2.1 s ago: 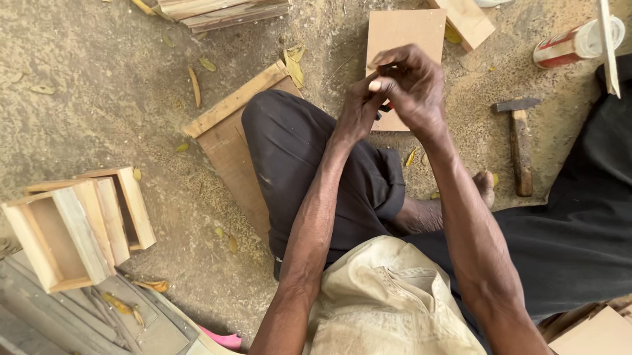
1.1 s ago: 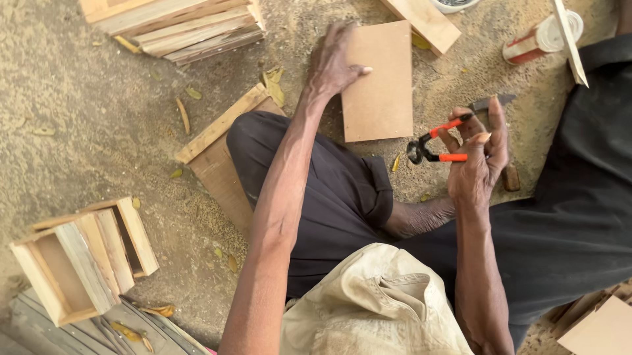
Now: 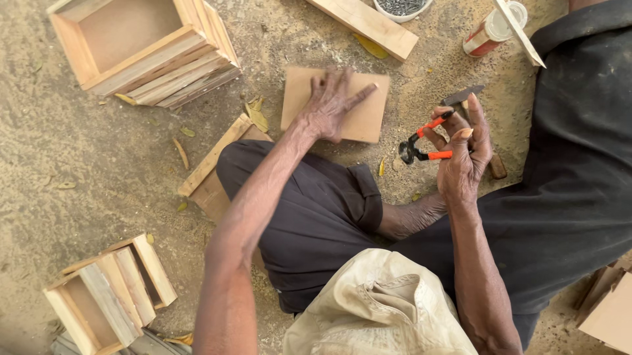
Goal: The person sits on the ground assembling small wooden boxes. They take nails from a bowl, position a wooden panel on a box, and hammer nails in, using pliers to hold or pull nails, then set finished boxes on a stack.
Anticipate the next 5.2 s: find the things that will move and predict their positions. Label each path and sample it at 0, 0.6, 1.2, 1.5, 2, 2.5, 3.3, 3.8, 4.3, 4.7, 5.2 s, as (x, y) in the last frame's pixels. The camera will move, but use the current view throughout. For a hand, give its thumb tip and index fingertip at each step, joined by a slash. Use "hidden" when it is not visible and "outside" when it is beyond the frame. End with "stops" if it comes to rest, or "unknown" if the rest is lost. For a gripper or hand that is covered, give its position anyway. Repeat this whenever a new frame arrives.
pincers with orange handles: (427, 141) (396, 123) (394, 128) (385, 124) (387, 122) (389, 125) (395, 121) (383, 131) (409, 118) (430, 111) (440, 126)
small metal nail: hidden hidden hidden hidden hidden hidden hidden hidden hidden (392, 120) (401, 136)
left hand: (337, 144)/(377, 90) (395, 131)/(400, 100) (393, 132)/(401, 122) (393, 129)/(399, 123) (395, 126)/(401, 111) (380, 102)/(391, 94) (366, 106)/(381, 87) (366, 107)/(381, 88) (367, 112)/(384, 90) (372, 107)/(381, 92) (396, 139)/(400, 130)
right hand: (466, 132)/(474, 96) (419, 128)/(436, 88) (393, 134)/(403, 97) (381, 120)/(385, 107) (384, 109)/(390, 98) (404, 95)/(403, 95) (438, 76)/(437, 81) (402, 118)/(397, 109) (466, 73)/(452, 82) (512, 79)/(489, 83) (526, 97)/(500, 91)

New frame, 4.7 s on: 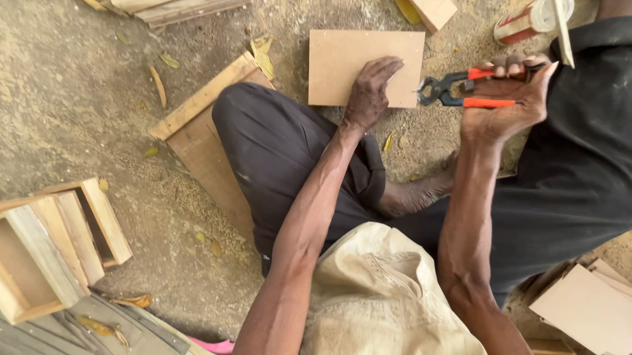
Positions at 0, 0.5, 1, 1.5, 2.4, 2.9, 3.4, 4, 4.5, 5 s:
pincers with orange handles: (462, 89) (465, 107) (466, 100) (410, 155) (429, 155) stops
wooden box with flat brown panel: (365, 68) (364, 68) (364, 68) (364, 68) (359, 72) (363, 72) (376, 75) stops
small metal nail: (416, 92) (419, 111) (407, 107) hidden hidden hidden hidden hidden hidden hidden
small metal nail: hidden hidden hidden hidden hidden hidden hidden hidden outside (370, 27)
left hand: (388, 76)/(402, 61) (409, 114)/(414, 106) (398, 105)/(401, 93) (475, 58)/(469, 69) (342, 65)/(322, 34) (329, 81)/(306, 66) (351, 39)/(345, 28) outside outside (373, 32)/(371, 30)
right hand: (551, 71)/(528, 71) (557, 92)/(534, 82) (560, 100)/(561, 68) (451, 119)/(433, 115) (418, 120)/(424, 100) (408, 86)/(439, 49) (418, 95)/(430, 67) (417, 102)/(425, 87) (414, 102)/(422, 87) (411, 93)/(415, 80)

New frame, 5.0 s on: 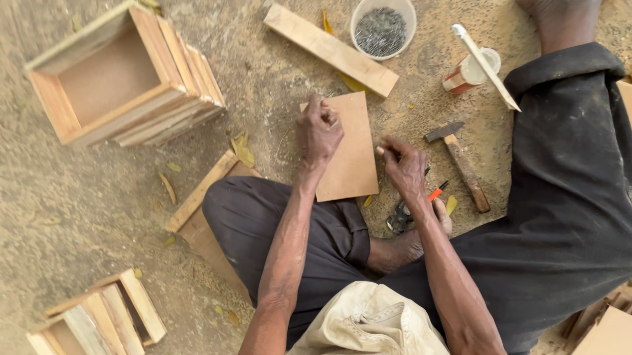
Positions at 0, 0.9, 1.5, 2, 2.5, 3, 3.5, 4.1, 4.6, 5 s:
hammer with wooden handle: (461, 164) (461, 164) (461, 164) (458, 160) (437, 167) (424, 157) (405, 137) (397, 125) (387, 126) (393, 122)
small metal nail: (327, 106) (345, 109) (351, 108) (360, 106) (362, 107) (363, 107) stops
left hand: (331, 110)/(327, 109) (342, 113)/(342, 105) (349, 107)/(351, 98) (359, 106)/(358, 97) (360, 107)/(356, 97) (360, 106)/(357, 97) (361, 108)/(357, 94) stops
right hand: (383, 149)/(385, 136) (381, 112)/(381, 94) (418, 141)/(425, 123) (456, 175)/(471, 148) (428, 183)/(452, 146) (410, 180)/(432, 145) (404, 167)/(424, 127) (407, 150)/(406, 122) (402, 156)/(400, 127) (405, 149)/(404, 120)

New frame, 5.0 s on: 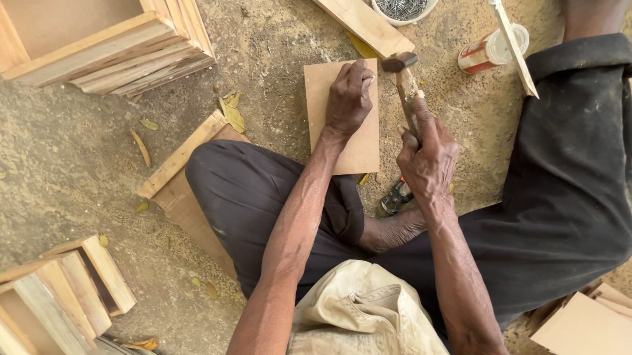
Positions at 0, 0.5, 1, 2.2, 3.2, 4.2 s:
hammer with wooden handle: (409, 97) (396, 98) (406, 97) (406, 106) (393, 98) (408, 100)
left hand: (367, 80)/(366, 59) (373, 95)/(363, 56) (378, 92)/(364, 57) (374, 92)/(362, 58) (373, 93)/(364, 57) (378, 93)/(356, 33)
right hand: (412, 128)/(417, 96) (404, 130)/(406, 98) (405, 125)/(412, 101) (406, 134)/(405, 107) (400, 131)/(394, 101) (405, 124)/(406, 97)

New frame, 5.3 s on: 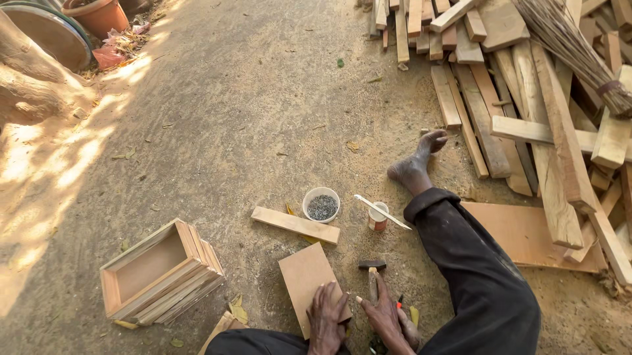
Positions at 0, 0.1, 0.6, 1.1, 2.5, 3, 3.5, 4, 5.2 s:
hammer with wooden handle: (374, 286) (373, 286) (369, 289) (368, 288) (373, 292) (376, 297) (377, 298) (377, 298) (378, 314)
small metal nail: hidden hidden hidden hidden hidden (316, 289) (297, 304) (327, 302) (343, 308)
left hand: (341, 327)/(346, 293) (339, 326)/(344, 293) (327, 250)/(325, 237) (322, 215)/(326, 211) (308, 287)/(313, 273) (314, 288)/(315, 285) (295, 305)/(294, 303) (325, 301)/(324, 297) (340, 304)/(333, 296)
right hand: (361, 301)/(380, 273) (358, 302)/(378, 273) (354, 303)/(377, 275) (354, 302)/(378, 275) (358, 305)/(380, 275) (371, 310)/(371, 285) (358, 309)/(354, 279) (362, 307)/(363, 281) (380, 321)/(386, 291)

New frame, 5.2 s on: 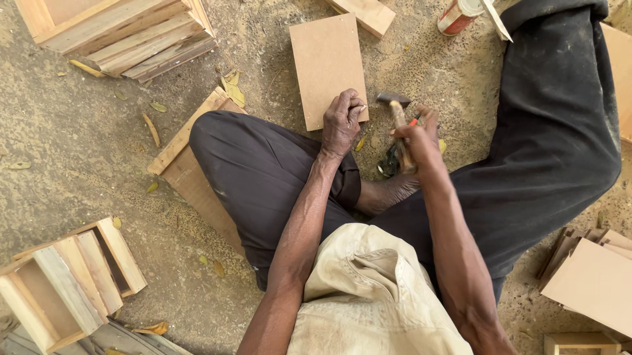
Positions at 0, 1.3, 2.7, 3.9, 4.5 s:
hammer with wooden handle: (400, 126) (386, 130) (384, 119) stops
left hand: (361, 104)/(357, 92) (358, 106)/(356, 100) (354, 107)/(357, 91) (343, 111)/(355, 88) (347, 115)/(354, 90)
right hand: (401, 133)/(419, 105) (389, 156)/(390, 128) (388, 145)/(390, 114) stops

